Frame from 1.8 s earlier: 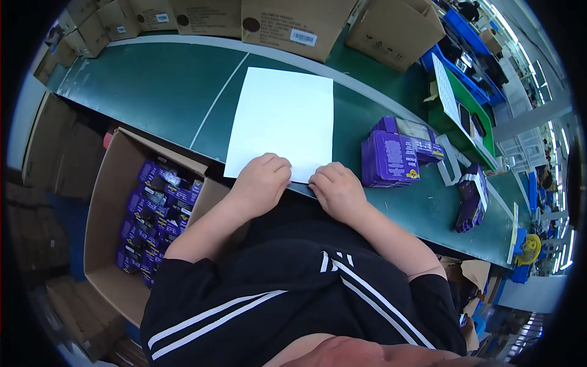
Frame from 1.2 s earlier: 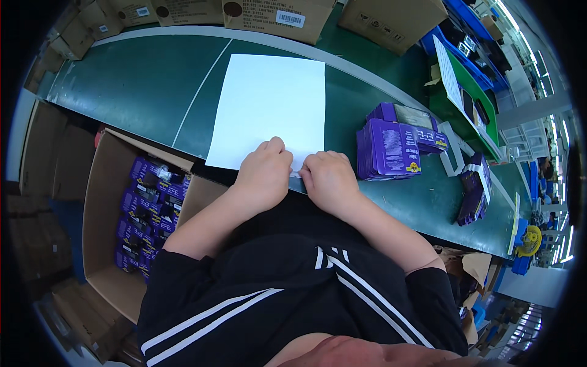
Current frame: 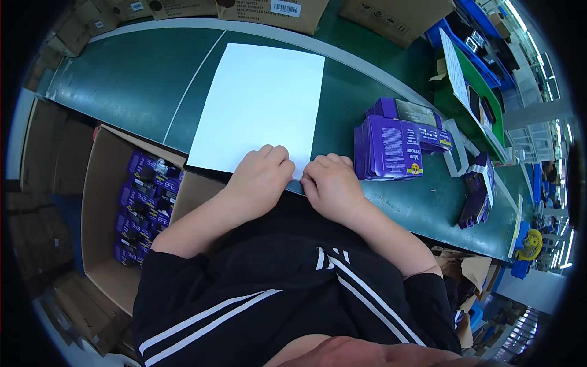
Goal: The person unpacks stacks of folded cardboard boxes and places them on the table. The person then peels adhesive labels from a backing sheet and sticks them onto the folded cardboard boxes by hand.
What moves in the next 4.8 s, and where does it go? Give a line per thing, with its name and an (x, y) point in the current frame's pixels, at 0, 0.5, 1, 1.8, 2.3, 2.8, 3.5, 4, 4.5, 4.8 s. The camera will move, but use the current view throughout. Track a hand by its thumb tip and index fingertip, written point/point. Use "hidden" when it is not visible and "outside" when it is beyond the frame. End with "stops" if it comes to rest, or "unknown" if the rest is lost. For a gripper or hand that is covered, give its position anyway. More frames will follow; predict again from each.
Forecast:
white label backing sheet: (260, 108) (252, 108) (251, 108) (244, 110) (242, 110) (251, 105) (255, 103) (257, 102) (260, 99) (262, 98)
left hand: (287, 175)/(285, 173) (285, 168)/(282, 165) (288, 166)/(287, 165) (291, 160)/(289, 157) (290, 160)/(288, 156) (266, 167)/(264, 164) (267, 156)/(265, 155) (272, 154)/(269, 153) (260, 164)/(257, 163) (258, 156)/(256, 156)
right hand: (307, 178)/(311, 179) (310, 170)/(314, 172) (308, 166)/(312, 164) (309, 160)/(309, 157) (309, 157)/(310, 156) (297, 160)/(302, 158) (289, 155)/(294, 157) (288, 153)/(293, 153) (279, 160)/(282, 158) (277, 153)/(282, 155)

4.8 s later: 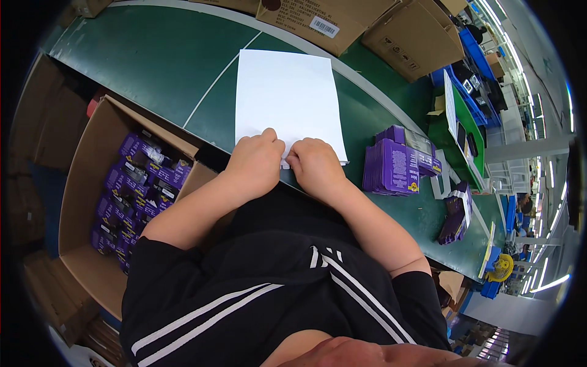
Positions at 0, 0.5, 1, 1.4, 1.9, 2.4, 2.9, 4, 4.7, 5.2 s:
white label backing sheet: (288, 105) (295, 106) (299, 104) (297, 107) (298, 103) (304, 108) (261, 111) (259, 102) stops
left hand: (274, 158)/(272, 158) (262, 162)/(259, 162) (251, 150)/(249, 151) (242, 157)/(242, 157) (228, 142)/(230, 141) (216, 120)/(213, 119) (204, 80)/(210, 84) (213, 82)/(226, 81) (214, 81)/(227, 79) (211, 85)/(220, 84)
right hand: (291, 158)/(296, 161) (278, 162)/(283, 162) (280, 152)/(284, 153) (263, 157)/(269, 158) (252, 151)/(255, 149) (285, 164)/(286, 136) (487, 130)/(489, 129) (447, 138)/(452, 144) (452, 143)/(452, 152) (451, 141)/(454, 151)

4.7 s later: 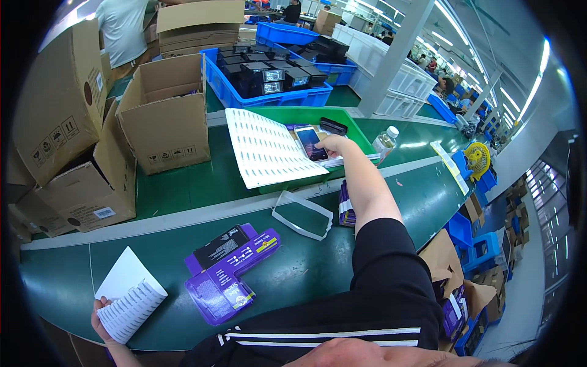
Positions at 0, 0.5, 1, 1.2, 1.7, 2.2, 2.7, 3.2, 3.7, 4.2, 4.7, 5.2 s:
white label backing sheet: (129, 295) (130, 297) (132, 298) (132, 296) (100, 314) outside (214, 336) (226, 335) (223, 328) (226, 329) (235, 331) (230, 332)
left hand: (98, 307)/(100, 301) (100, 308)/(102, 304) (100, 308)/(103, 304) (100, 308)/(103, 303) (72, 337)/(76, 334) unknown
right hand: (316, 145)/(324, 151) (310, 148)/(323, 150) (322, 128)/(328, 138) (339, 97)/(337, 105) (230, 270)/(207, 237) outside (262, 345)/(248, 338) (326, 156)/(319, 143) (319, 147)/(307, 142) (323, 150)/(309, 138) (330, 127)/(328, 109) outside

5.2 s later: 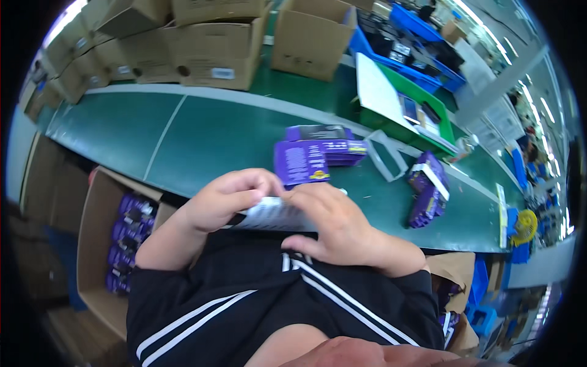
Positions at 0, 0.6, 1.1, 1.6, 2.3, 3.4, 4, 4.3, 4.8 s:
white label backing sheet: (275, 215) (273, 227) (293, 224) (308, 193) stops
small white adhesive label: hidden hidden (292, 208) (371, 132) (345, 134) (311, 146) (315, 146) (315, 146) (311, 126)
small white adhesive label: hidden hidden hidden (388, 111) (361, 108) (319, 115) (329, 114) (325, 109) (321, 91)
left hand: (262, 195)/(263, 202) (262, 219)/(268, 216) (286, 211)/(289, 213) (280, 140)/(286, 141) (306, 166)/(298, 142) (305, 168)/(301, 144) (309, 165)/(310, 145) (314, 158)/(314, 139) (299, 126)/(306, 118)
right hand: (290, 226)/(288, 203) (295, 228)/(294, 219) (304, 212)/(302, 202) (384, 145)/(392, 120) (354, 140)/(365, 118) (320, 142)/(327, 121) (325, 140)/(335, 120) (334, 155)/(337, 120) (339, 148)/(336, 104)

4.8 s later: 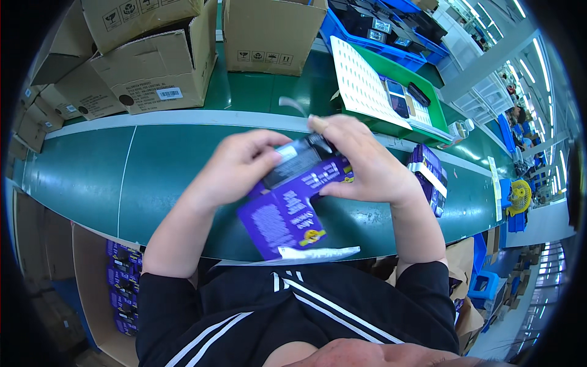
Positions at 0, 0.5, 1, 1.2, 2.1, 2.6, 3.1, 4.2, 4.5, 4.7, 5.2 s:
flat purple folded box: (291, 193) (208, 187) (214, 184) stops
small white adhesive label: (285, 153) (195, 174) (200, 170) stops
small white adhesive label: (293, 105) (298, 167) (288, 172) (287, 171) (295, 168) (289, 171) (299, 161) (313, 135) (305, 133) (303, 135) (295, 137)
left hand: (270, 154)/(277, 138) (245, 177)/(247, 164) (281, 204)/(280, 192) (281, 204)/(280, 192) (284, 196)/(286, 184) (279, 197)/(281, 190) (277, 197)/(274, 187) (298, 189)/(289, 152) (292, 188)/(282, 156) (294, 187)/(284, 156) (288, 180)/(278, 153)
right hand: (326, 177)/(316, 122) (307, 157)/(313, 167) (299, 160)/(304, 171) (299, 160)/(304, 170) (308, 159)/(312, 163) (304, 166)/(309, 169) (311, 165)/(319, 164) (324, 159)/(326, 135) (318, 147)/(316, 132) (317, 148)/(316, 133) (314, 152)/(309, 137)

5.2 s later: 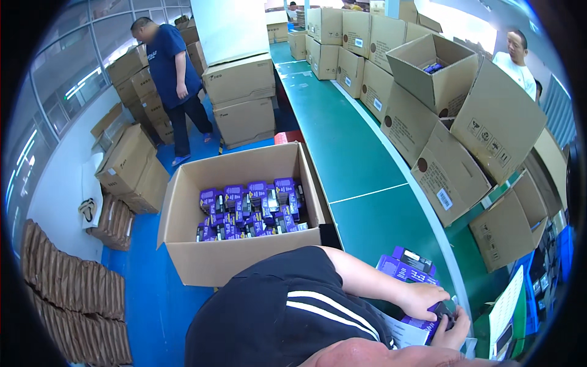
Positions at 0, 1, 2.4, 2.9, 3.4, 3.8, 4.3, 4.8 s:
white label backing sheet: (404, 332) (386, 326) (356, 336) (345, 321) (326, 322) (331, 320) (333, 319) (343, 302)
small white adhesive label: (455, 301) (440, 313) (386, 319) (364, 297) (348, 285) (354, 284) (357, 283) (347, 284)
left hand: (429, 315)/(443, 298) (236, 117)/(238, 118) (345, 307)/(352, 309) (332, 302)/(345, 306) (326, 273)/(338, 274) (344, 87)/(333, 51) (319, 257)/(337, 246) (333, 286)/(341, 282)
right hand: (450, 319)/(459, 309) (393, 353)/(431, 319) (353, 365)/(384, 328) (349, 348)/(367, 307) (341, 336)/(351, 295) (344, 336)/(357, 295) (348, 336)/(363, 296) (344, 331)/(352, 292)

